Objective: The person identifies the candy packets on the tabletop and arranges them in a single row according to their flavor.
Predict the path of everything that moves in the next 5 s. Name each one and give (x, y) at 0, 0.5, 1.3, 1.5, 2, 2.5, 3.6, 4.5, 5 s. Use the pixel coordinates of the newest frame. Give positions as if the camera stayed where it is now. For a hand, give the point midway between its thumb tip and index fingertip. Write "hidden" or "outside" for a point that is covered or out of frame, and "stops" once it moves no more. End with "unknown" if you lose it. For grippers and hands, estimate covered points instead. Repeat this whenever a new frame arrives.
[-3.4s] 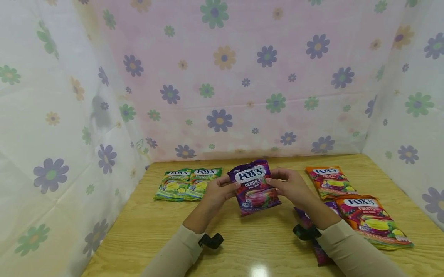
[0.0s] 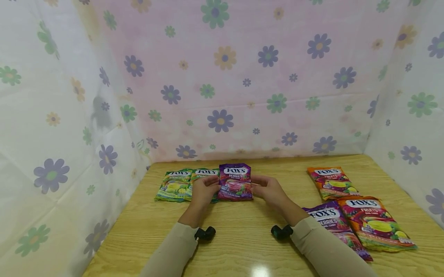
purple Fox's Berries candy packet: (334, 227) (334, 227) (334, 227) (334, 227) (334, 227) (334, 227) (334, 227) (334, 227) (336, 236)
left hand: (215, 180) (215, 181) (215, 181) (214, 182) (216, 181) (230, 180) (269, 195) (293, 214) (299, 220)
right hand: (246, 182) (245, 184) (241, 188) (241, 188) (242, 185) (250, 180) (295, 189) (331, 207) (328, 211)

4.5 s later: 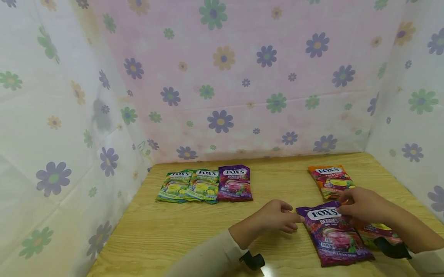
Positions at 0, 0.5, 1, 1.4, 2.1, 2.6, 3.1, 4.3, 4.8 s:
purple Fox's Berries candy packet: (332, 232) (333, 234) (321, 231) (314, 228) (313, 227) (307, 217) (295, 199) (272, 183) (269, 181)
left hand: (294, 213) (300, 219) (288, 214) (286, 218) (288, 216) (282, 206) (272, 189) (253, 178) (252, 177)
right hand: (332, 206) (329, 209) (318, 208) (318, 209) (317, 212) (312, 202) (303, 186) (282, 178) (279, 179)

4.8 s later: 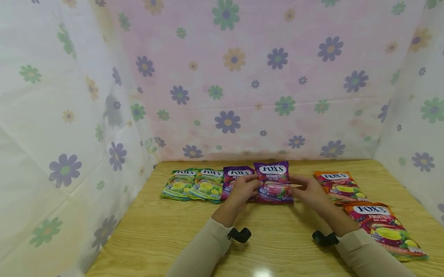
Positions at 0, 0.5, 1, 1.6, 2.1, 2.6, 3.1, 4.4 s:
left hand: (257, 178) (256, 179) (256, 179) (256, 179) (256, 180) (257, 176) (270, 172) (316, 179)
right hand: (284, 182) (282, 185) (281, 186) (279, 189) (280, 189) (284, 186) (305, 180) unknown

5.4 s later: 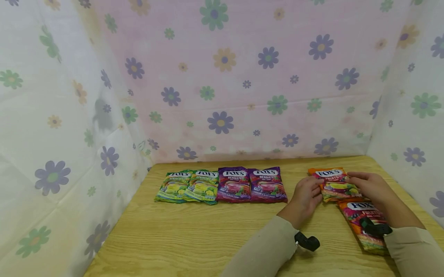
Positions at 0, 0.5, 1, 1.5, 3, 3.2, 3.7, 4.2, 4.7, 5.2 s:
orange Fox's Fruits candy packet: (335, 185) (334, 183) (332, 178) (322, 175) (300, 179) (299, 181) (299, 184) stops
left hand: (315, 178) (314, 176) (310, 172) (300, 169) (280, 174) (279, 174) (278, 174) (279, 172) (282, 174) (282, 174)
right hand: (342, 174) (341, 173) (338, 171) (329, 169) (307, 176) (307, 176) (305, 179) stops

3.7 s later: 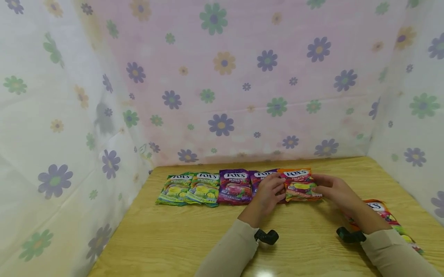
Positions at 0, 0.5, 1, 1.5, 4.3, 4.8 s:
left hand: (278, 175) (280, 173) (283, 175) (283, 175) (348, 218) (350, 216)

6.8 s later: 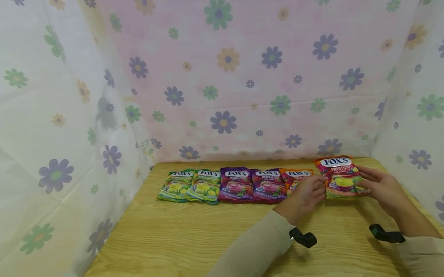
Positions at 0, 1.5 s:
orange Fox's Fruits candy packet: (341, 177) (333, 183)

